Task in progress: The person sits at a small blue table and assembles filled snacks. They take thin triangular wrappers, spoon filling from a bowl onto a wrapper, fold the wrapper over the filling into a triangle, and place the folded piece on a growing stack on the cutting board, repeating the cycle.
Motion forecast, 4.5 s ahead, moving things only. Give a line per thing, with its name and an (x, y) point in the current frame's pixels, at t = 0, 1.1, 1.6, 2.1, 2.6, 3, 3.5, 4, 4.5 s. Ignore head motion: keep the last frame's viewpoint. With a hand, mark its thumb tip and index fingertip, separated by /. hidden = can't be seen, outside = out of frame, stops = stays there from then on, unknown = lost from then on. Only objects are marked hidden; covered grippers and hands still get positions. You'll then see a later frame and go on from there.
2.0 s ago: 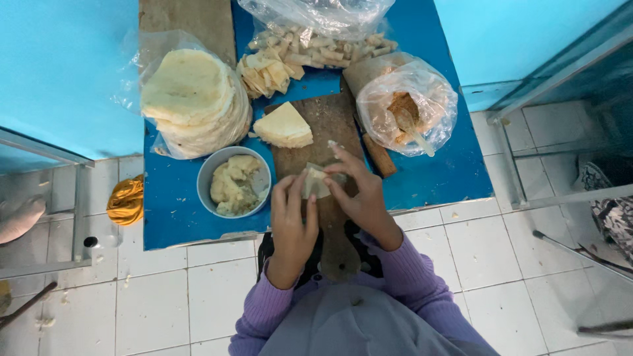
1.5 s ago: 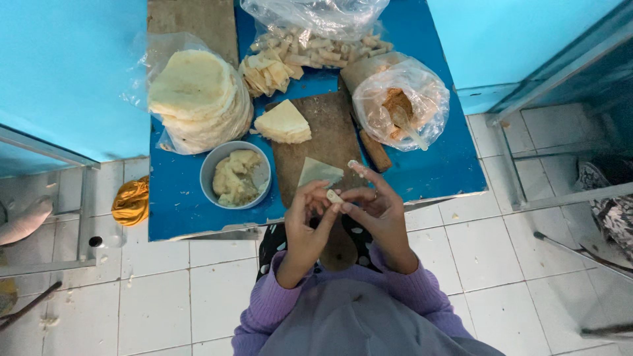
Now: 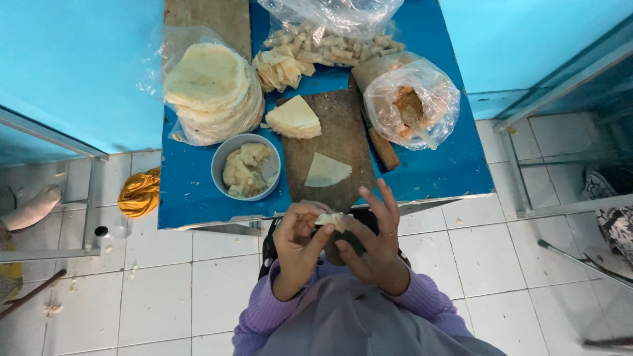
small rolled wrapper snack: (329, 219) (332, 219) (529, 165) hidden hidden hidden hidden hidden hidden
thin wrapper for a filled roll: (325, 171) (325, 171) (325, 171) (325, 171) (334, 168) (336, 177) (331, 182) (324, 184) (324, 184)
pale plastic spoon: (421, 132) (421, 132) (421, 132) (421, 132) (420, 123) (422, 120) (429, 127) (346, 177) (334, 180)
left hand: (331, 226)/(320, 212) (331, 224)/(326, 210) (317, 189)/(314, 179) (321, 181)/(307, 165) (325, 170)/(318, 164) (332, 174)/(323, 157) (319, 183)/(303, 159) (304, 187)/(290, 160) (306, 191)/(290, 161)
right hand: (339, 238)/(342, 215) (343, 233)/(364, 214) (502, 144)/(547, 167) (427, 128)/(449, 113) (421, 132)/(439, 113) (427, 124)/(438, 110) (457, 134)/(477, 123) (371, 174)/(380, 157) (364, 187)/(378, 168)

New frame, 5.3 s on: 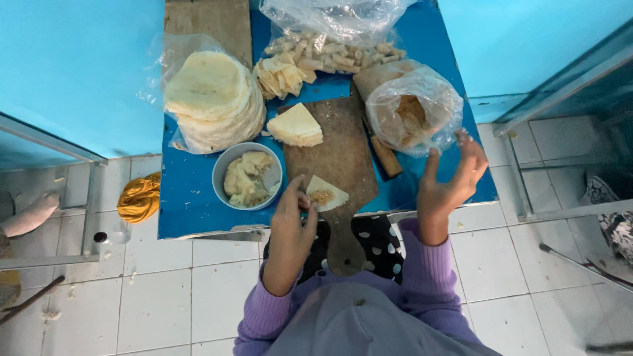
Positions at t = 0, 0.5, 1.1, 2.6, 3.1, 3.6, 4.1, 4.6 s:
left hand: (312, 204)/(301, 176) (312, 205)/(304, 178) (325, 208)/(325, 187) (324, 202)/(323, 186) (324, 204)/(323, 196) (321, 198)/(321, 193) (322, 200)/(322, 192) (322, 208)/(324, 196)
right hand: (436, 152)/(458, 142) (346, 197)/(356, 171) (341, 204)/(350, 185) (335, 204)/(343, 178) (337, 205)/(337, 188) (336, 195)/(333, 166) (413, 153)/(430, 144) (447, 142)/(464, 135)

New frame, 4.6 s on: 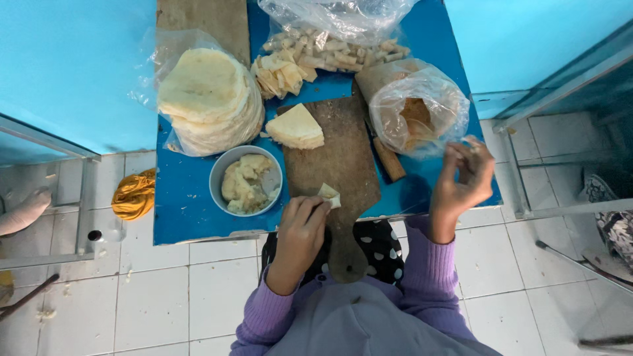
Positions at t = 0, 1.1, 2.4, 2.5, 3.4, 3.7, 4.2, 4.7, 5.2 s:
thin wrapper for a filled roll: (329, 196) (330, 196) (328, 194) (330, 195) (325, 194) (326, 190) (325, 180) (363, 167) hidden
pale plastic spoon: (435, 141) (346, 183) (427, 141) stops
left hand: (325, 216)/(327, 204) (324, 215)/(326, 202) (327, 210)/(328, 202) (327, 210)/(328, 203) (324, 201)/(323, 193) (319, 199)/(321, 188) (319, 196)/(312, 175) (335, 215)/(325, 191) (326, 218)/(319, 197)
right hand: (454, 147)/(472, 141) (374, 170)/(376, 157) (339, 210)/(336, 190) (340, 207)/(337, 188) (336, 200)/(327, 176) (342, 197)/(330, 173) (332, 187)/(336, 150) (382, 182)/(368, 116) (302, 143)/(291, 85)

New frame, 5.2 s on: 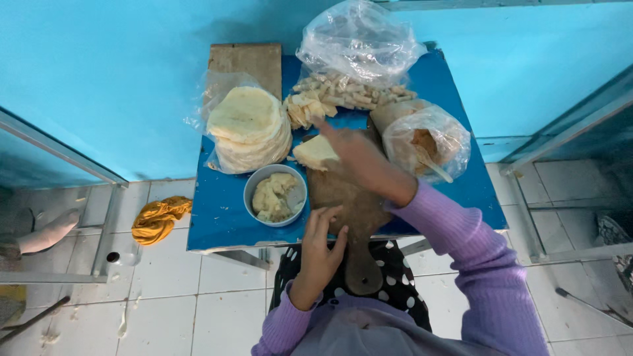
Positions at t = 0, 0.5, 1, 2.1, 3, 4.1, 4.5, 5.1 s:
stack of triangular wrappers: (315, 152) (326, 151) (340, 206) (325, 218) (331, 213) (337, 202) (335, 205) (341, 210)
left hand: (345, 228)/(340, 209) (336, 201)/(330, 179) (340, 221)/(342, 214) (318, 226)/(311, 205) (337, 228)/(323, 203) (342, 216)/(330, 190) (340, 204)/(332, 186) (340, 198)/(336, 188)
right hand: (325, 164)/(320, 115) (342, 165)/(345, 119) (355, 218)/(371, 190) (353, 185)/(357, 160) (343, 224)/(349, 196) (354, 215)/(358, 192) (353, 200)/(365, 171) (374, 199)/(389, 172)

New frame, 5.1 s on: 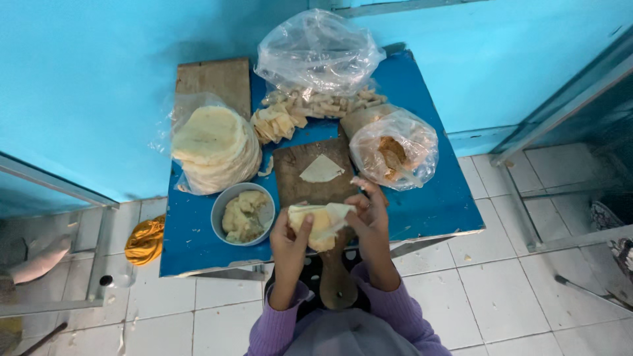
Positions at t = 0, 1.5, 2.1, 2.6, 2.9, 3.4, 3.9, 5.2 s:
stack of triangular wrappers: (315, 224) (310, 247) (316, 237) (311, 230) (313, 231) (314, 232) (313, 235) (312, 228)
thin triangular wrapper: (337, 214) (314, 172) (319, 172) (319, 172) (319, 172) (319, 172) hidden hidden
thin triangular wrapper: hidden hidden hidden hidden hidden (342, 201) (316, 176) hidden
left hand: (309, 215)/(306, 204) (307, 242)/(303, 226) (303, 239)/(302, 216) (303, 238)/(299, 213) (312, 240)/(301, 215) (305, 234)/(298, 213) (306, 237)/(299, 216) (300, 237)/(294, 212)
right hand: (346, 212)/(358, 183) (323, 169)/(318, 148) (327, 193)/(320, 168) (322, 238)/(324, 215) (330, 231)/(332, 210) (354, 197)/(363, 172) (328, 185)/(319, 170) (325, 222)/(330, 200)

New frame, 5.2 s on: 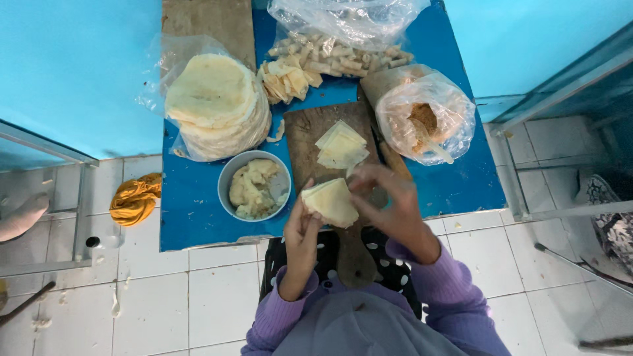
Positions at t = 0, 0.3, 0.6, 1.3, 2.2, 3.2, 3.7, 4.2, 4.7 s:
stack of triangular wrappers: (330, 202) (326, 199) (328, 201) (325, 209) (325, 204) (333, 209) (320, 213) stops
thin triangular wrapper: hidden hidden hidden (338, 153) (346, 163) (346, 163) (346, 163) hidden hidden
thin triangular wrapper: hidden hidden hidden hidden hidden hidden (375, 190) (344, 161) (340, 175)
left hand: (317, 211)/(309, 183) (324, 213)/(311, 183) (329, 215)/(311, 185) (319, 214)/(307, 188) (320, 217)/(310, 188) (339, 220)/(322, 191) (308, 217)/(297, 193) stops
right hand: (349, 197)/(358, 173) (337, 215)/(343, 193) (342, 212)/(347, 188) (351, 161)/(349, 142) (332, 228)/(340, 206) (343, 217)/(347, 188) (402, 174)/(408, 162) (348, 174)/(353, 160) (350, 184)/(360, 170)

